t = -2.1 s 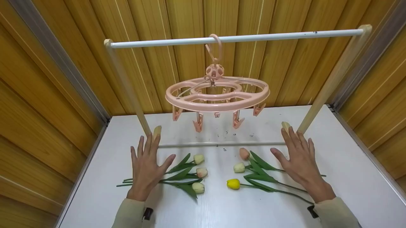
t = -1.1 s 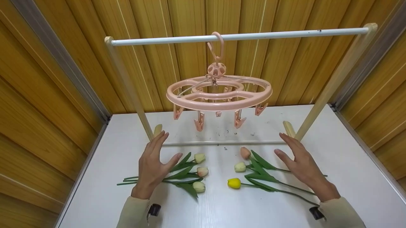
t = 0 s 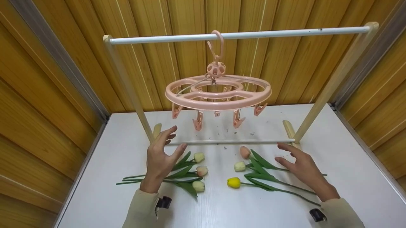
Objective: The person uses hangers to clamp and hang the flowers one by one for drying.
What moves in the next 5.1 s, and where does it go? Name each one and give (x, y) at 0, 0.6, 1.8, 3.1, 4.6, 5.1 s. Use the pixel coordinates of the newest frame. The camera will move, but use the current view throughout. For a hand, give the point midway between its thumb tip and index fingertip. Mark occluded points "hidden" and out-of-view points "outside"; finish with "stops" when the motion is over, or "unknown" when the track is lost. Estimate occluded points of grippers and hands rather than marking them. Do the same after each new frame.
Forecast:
pink tulip: (277, 168) (277, 168) (277, 168) (278, 168) (280, 157) (281, 154)
left hand: (185, 138) (190, 131) (197, 125) (200, 123) stops
right hand: (280, 154) (278, 161) (283, 172) (284, 172) (285, 162) (286, 157)

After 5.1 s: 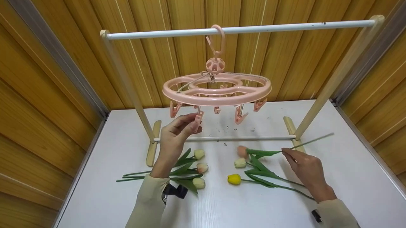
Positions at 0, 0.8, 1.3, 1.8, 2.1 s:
pink tulip: (282, 151) (287, 150) (290, 145) (291, 142) (291, 139)
right hand: (287, 154) (294, 149) (301, 146) (301, 140) (301, 139)

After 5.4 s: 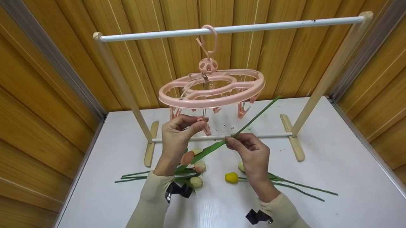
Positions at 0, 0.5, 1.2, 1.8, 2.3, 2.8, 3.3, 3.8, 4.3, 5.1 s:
pink tulip: (226, 141) (217, 139) (209, 136) (207, 134) (208, 131) (209, 131) stops
right hand: (234, 142) (225, 141) (216, 138) (215, 136) (218, 132) (219, 132) stops

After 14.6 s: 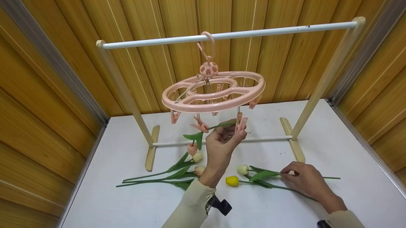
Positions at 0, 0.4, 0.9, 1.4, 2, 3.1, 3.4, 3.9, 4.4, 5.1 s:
white tulip: (282, 174) (282, 170) (282, 169) (283, 175) (285, 177) (287, 168) (284, 164) (284, 160) (281, 160) (280, 159)
right hand: (286, 178) (286, 174) (286, 173) (286, 177) (290, 181) (290, 163) (291, 160) (296, 151) (289, 153) (287, 152)

